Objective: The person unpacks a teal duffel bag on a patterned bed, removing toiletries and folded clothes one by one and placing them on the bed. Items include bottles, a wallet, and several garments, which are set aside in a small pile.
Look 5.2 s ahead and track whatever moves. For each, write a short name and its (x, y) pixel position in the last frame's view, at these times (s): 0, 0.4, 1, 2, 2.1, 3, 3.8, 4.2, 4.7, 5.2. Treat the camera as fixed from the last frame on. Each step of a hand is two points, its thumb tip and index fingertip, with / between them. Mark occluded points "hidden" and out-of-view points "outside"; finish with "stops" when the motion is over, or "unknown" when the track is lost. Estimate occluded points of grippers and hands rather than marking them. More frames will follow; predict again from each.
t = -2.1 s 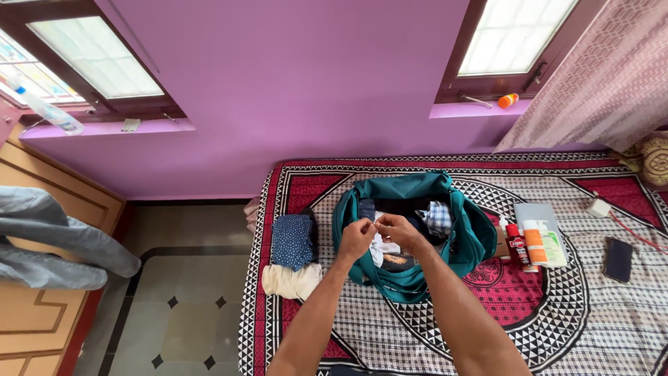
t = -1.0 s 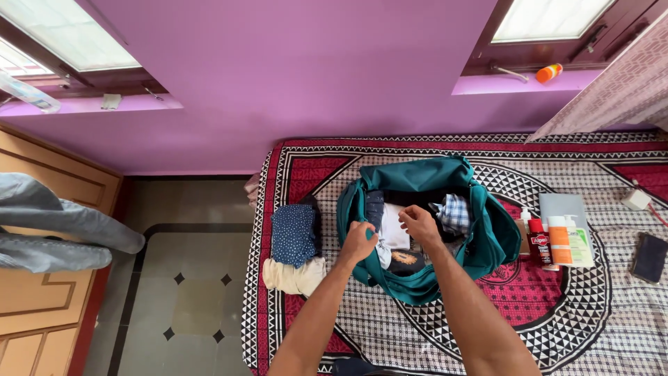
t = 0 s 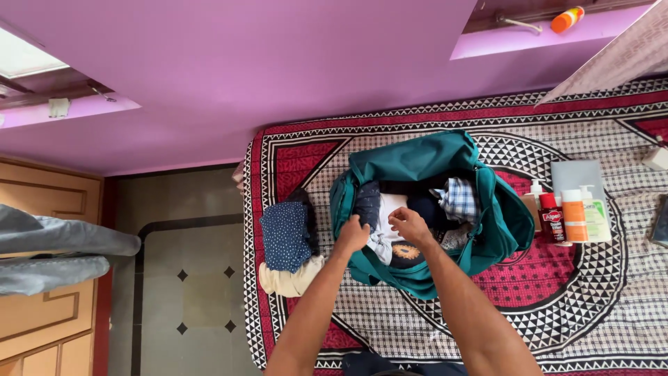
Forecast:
left hand: (367, 224)/(355, 215) (377, 239)/(376, 235) (373, 215)/(373, 210) (366, 209)/(355, 182) (366, 210)/(363, 189) (392, 272)/(394, 270) (391, 278)/(393, 271) (393, 250)/(389, 238) (372, 223)/(364, 205) (363, 205)/(358, 191)
right hand: (391, 220)/(391, 219) (386, 231)/(389, 226) (393, 229)/(395, 225) (379, 224)/(389, 206) (382, 227)/(391, 211) (429, 276)/(421, 271) (430, 282)/(416, 267) (408, 233)/(410, 221) (381, 224)/(392, 207) (363, 214)/(387, 200)

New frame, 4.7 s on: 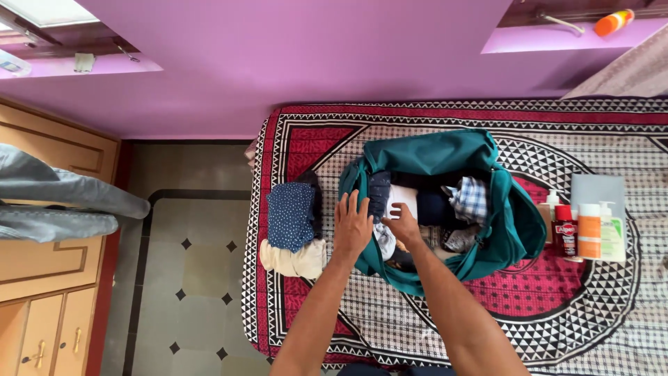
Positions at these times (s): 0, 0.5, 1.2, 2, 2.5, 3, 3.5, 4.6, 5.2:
dark navy patterned folded garment: (379, 194) (377, 190) (384, 197) (425, 221) (406, 245) (336, 271) (259, 289) (251, 230) (263, 225)
left hand: (371, 218)/(366, 198) (364, 198)/(361, 183) (359, 205)/(358, 189) (436, 221)/(390, 184) (416, 216)/(400, 190) (330, 226)/(326, 215) (260, 246)/(257, 229) (250, 225)/(252, 228) (261, 222)/(254, 222)
right hand: (382, 221)/(394, 205) (365, 208)/(390, 198) (380, 214)/(401, 202) (424, 229)/(442, 207) (414, 239)/(419, 211) (342, 259)/(339, 240) (275, 264)/(278, 254) (277, 222)/(303, 205) (285, 219)/(301, 202)

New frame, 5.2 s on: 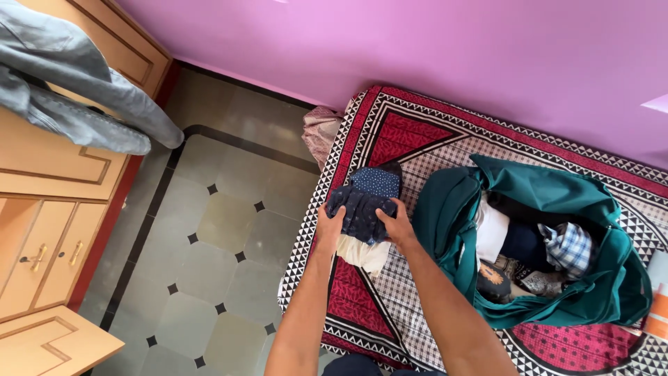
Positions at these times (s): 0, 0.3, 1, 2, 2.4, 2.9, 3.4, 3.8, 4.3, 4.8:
dark navy patterned folded garment: (361, 213) (361, 214) (400, 238) (340, 277) (338, 265) (333, 286) stops
left hand: (343, 206)/(329, 203) (344, 204)/(333, 199) (396, 236)/(374, 227) (323, 264)/(321, 262) (319, 256)/(315, 258) (317, 257)/(296, 244) (364, 247)/(359, 238) (456, 275)/(454, 267) (474, 282)/(466, 275) (454, 293)/(447, 288)
right hand: (377, 212)/(391, 199) (377, 210)/(393, 206) (403, 238)/(406, 230) (352, 289)/(349, 264) (354, 268)/(369, 256) (374, 269)/(378, 261) (412, 275)/(414, 267) (472, 288)/(472, 278) (537, 295)/(540, 288) (546, 298)/(548, 296)

